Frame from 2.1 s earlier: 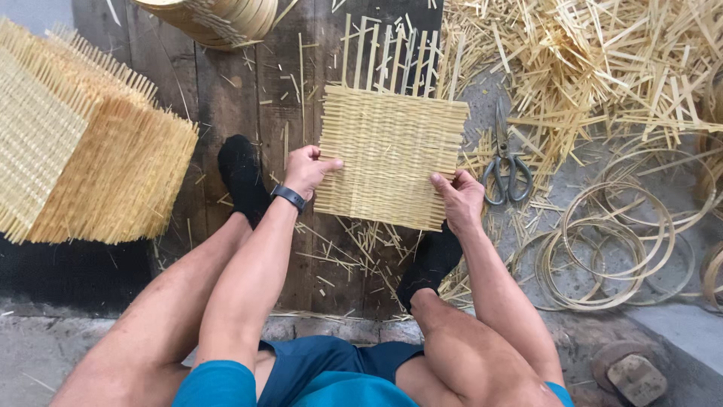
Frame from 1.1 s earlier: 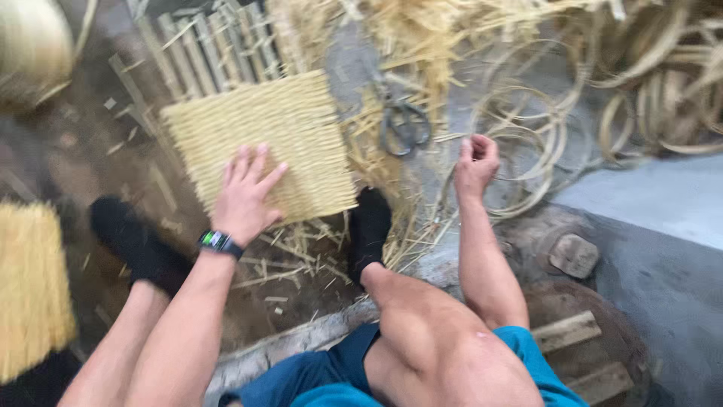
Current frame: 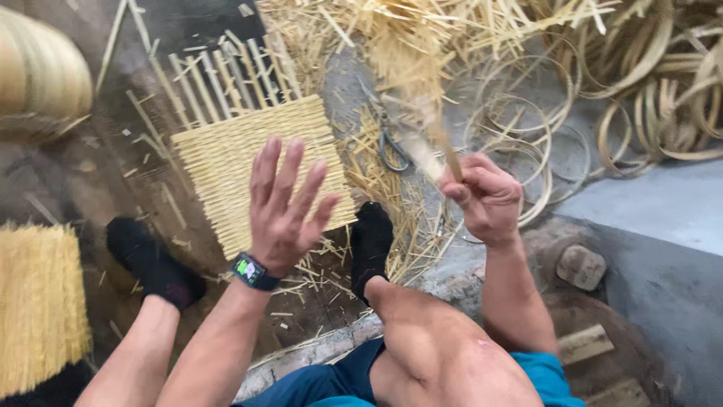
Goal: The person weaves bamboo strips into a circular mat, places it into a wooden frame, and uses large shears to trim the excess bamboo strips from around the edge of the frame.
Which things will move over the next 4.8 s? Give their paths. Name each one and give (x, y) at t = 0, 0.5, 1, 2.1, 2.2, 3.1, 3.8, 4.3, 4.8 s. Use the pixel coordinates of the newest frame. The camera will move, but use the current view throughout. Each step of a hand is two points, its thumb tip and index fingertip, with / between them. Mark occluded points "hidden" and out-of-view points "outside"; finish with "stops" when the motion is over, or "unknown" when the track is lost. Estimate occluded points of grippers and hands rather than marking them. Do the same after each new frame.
thin bamboo hoop: (435, 130) (332, 234) (320, 244) (287, 209) (292, 211) (279, 180) (284, 172) (284, 172) (279, 183)
left hand: (336, 194)/(323, 161) (277, 180)/(300, 188) (252, 158)/(278, 209) (193, 194)/(215, 219) (203, 193)/(223, 215) (233, 195)/(225, 184) (239, 185)/(231, 183) (240, 185)/(234, 183) (235, 193)/(227, 189)
right hand: (448, 195)/(446, 186) (312, 177)/(312, 168) (283, 192)/(287, 194) (375, 161)/(367, 191) (380, 169)/(375, 194) (328, 158)/(333, 147) (334, 150)/(338, 142) (334, 152)/(339, 143) (326, 159)/(333, 151)

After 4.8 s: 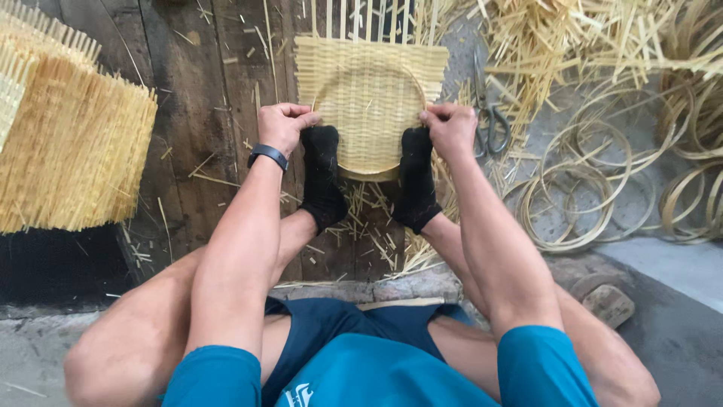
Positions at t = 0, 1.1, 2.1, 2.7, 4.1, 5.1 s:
woven bamboo mat: (368, 110) (374, 107) (365, 153) (344, 133) (359, 130) (362, 114)
thin bamboo hoop: (368, 119) (373, 107) (362, 152) (343, 134) (359, 131) (360, 119)
round wooden mold with handle: hidden hidden (364, 149) (345, 132) (361, 131) (364, 119)
large metal shears: (486, 113) (486, 113) (483, 119) (469, 130) (423, 125) (425, 125)
left hand: (317, 116)/(311, 109) (374, 46)/(372, 54) (341, 199)/(355, 197) (366, 161)/(356, 99) (386, 156)/(371, 101) (387, 140)/(334, 87)
right hand: (421, 112)/(429, 107) (387, 50)/(382, 48) (478, 155)/(485, 148) (465, 161)/(469, 152) (445, 128)/(451, 124) (442, 134)/(453, 127)

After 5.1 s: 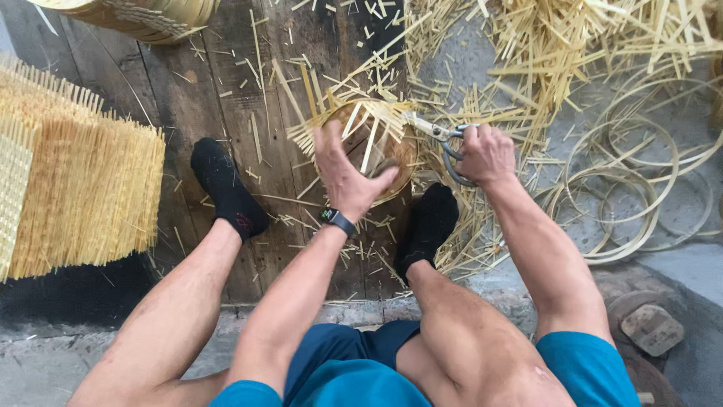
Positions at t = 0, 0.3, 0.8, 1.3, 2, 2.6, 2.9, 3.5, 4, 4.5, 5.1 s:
woven bamboo mat: (363, 147) (370, 146) (367, 148) (367, 152) (367, 153) (373, 156) (372, 153) (375, 155) (370, 149) (368, 156) (367, 162)
thin bamboo hoop: (363, 150) (373, 149) (368, 151) (368, 155) (369, 155) (374, 160) (372, 155) (375, 156) (370, 149) (368, 156) (367, 162)
large metal shears: (443, 136) (432, 124) (428, 125) (443, 130) (445, 135) (430, 130) (437, 133) (427, 125) (433, 124) (434, 129) (443, 127)
left hand: (393, 168)/(332, 122) (401, 157)/(349, 126) (398, 172)/(361, 121) (382, 190)/(382, 128) (403, 172)/(397, 159) (394, 195)/(401, 182) (398, 181)/(361, 122) (383, 195)/(398, 131) (383, 185)/(386, 125) (392, 186)/(375, 122) (388, 193)/(401, 152)
right hand: (461, 147)/(474, 138) (447, 136)/(466, 126) (446, 137)/(462, 124) (470, 142)/(469, 130) (466, 139)/(469, 128) (448, 143)/(460, 126) (457, 143)/(475, 128) (455, 139)/(469, 131) (460, 140)/(473, 130) (461, 142)/(472, 134) (456, 143)/(477, 137)

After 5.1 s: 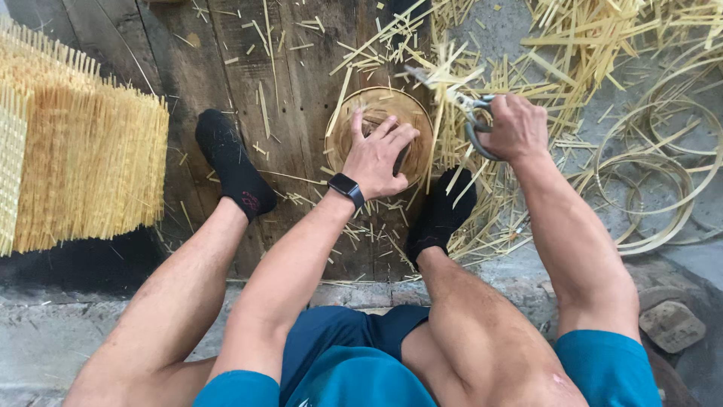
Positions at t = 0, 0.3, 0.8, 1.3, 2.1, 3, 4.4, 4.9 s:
woven bamboo mat: (378, 141) (382, 145) (380, 142) (380, 142) (380, 148) (387, 150) (381, 124) (390, 113)
thin bamboo hoop: (378, 141) (382, 145) (380, 142) (380, 142) (380, 148) (387, 150) (381, 124) (393, 121)
round wooden mold with handle: (380, 140) (383, 145) (381, 141) (379, 145) (380, 151) (387, 155) (378, 124) (401, 129)
large metal shears: (461, 104) (444, 105) (503, 103) (505, 171) (543, 104) stops
left hand: (399, 175)/(415, 131) (392, 186)/(419, 161) (398, 176)/(415, 167) (365, 88)/(343, 87) (401, 96)/(392, 94) (344, 140)/(338, 131) (366, 167)/(366, 164) (355, 134)/(357, 108)
right hand: (474, 122)/(497, 117) (469, 123)/(483, 107) (499, 103)/(520, 102) (483, 191)/(486, 170) (472, 137)/(486, 123) (433, 150)/(432, 146) (415, 154)/(412, 145) (389, 163)/(442, 93)

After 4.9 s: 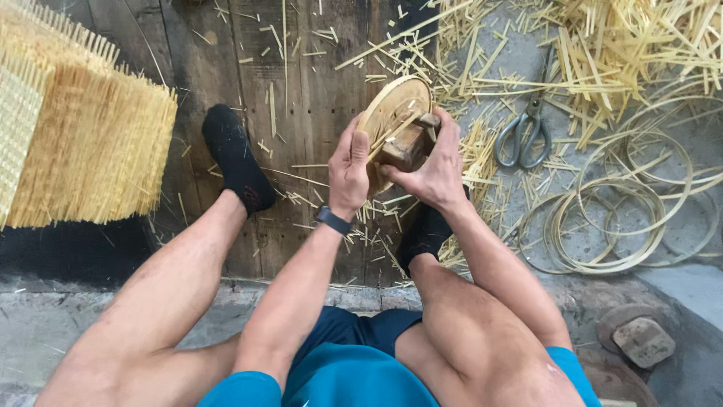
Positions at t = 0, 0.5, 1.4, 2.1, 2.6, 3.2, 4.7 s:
woven bamboo mat: (390, 122) (367, 130) (373, 104) outside outside outside hidden
thin bamboo hoop: (392, 130) (369, 130) (373, 104) outside outside outside hidden
round wooden mold with handle: (401, 136) (417, 146) (478, 154) (474, 164) (474, 160) (403, 132) hidden
woven bamboo mat: (16, 130) (16, 130) (16, 130) (16, 130) (16, 130) (16, 130) (387, 128)
left hand: (359, 136)/(360, 113) (316, 122)/(337, 121) (330, 155)/(341, 141) outside outside (354, 120)/(349, 107) (380, 201)/(387, 184)
right hand: (387, 168)/(441, 106) (416, 174)/(446, 122) (505, 178)/(492, 152) (497, 184)/(486, 160) (505, 182)/(492, 157) (459, 133)/(430, 126) (468, 133)/(450, 126)

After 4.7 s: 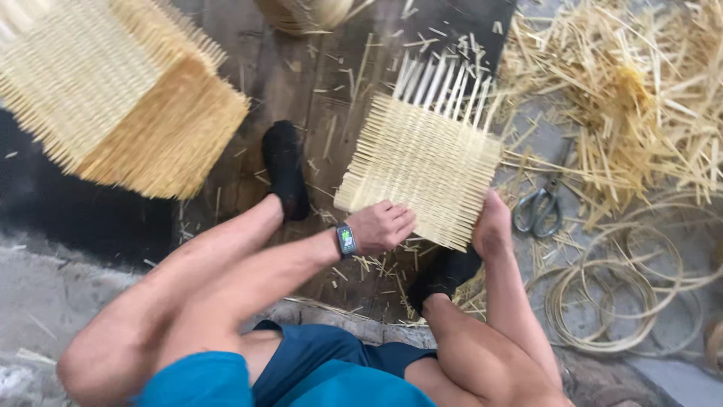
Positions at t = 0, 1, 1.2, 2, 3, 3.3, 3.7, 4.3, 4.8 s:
woven bamboo mat: (420, 172) (426, 165) (428, 163) (421, 156) (433, 179) stops
thin bamboo hoop: (635, 271) (635, 271) (635, 271) (664, 269) (496, 265) (473, 197) (461, 246) (448, 191) (430, 170)
left hand: (403, 232)/(414, 218) (394, 213)/(429, 180) (395, 213)/(430, 179) (401, 215)/(431, 178) (475, 145)/(448, 192) (386, 127)/(396, 147) (424, 145)/(418, 167) (376, 137)/(383, 138) (380, 152)/(377, 142)
right hand: (488, 193)/(472, 184) (463, 189)/(473, 185) (463, 186)/(472, 181) (602, 284)/(607, 282) (468, 196)/(472, 183) (540, 196)/(507, 190) (523, 203)/(501, 215) (508, 190)/(511, 178) (478, 178)/(488, 168)

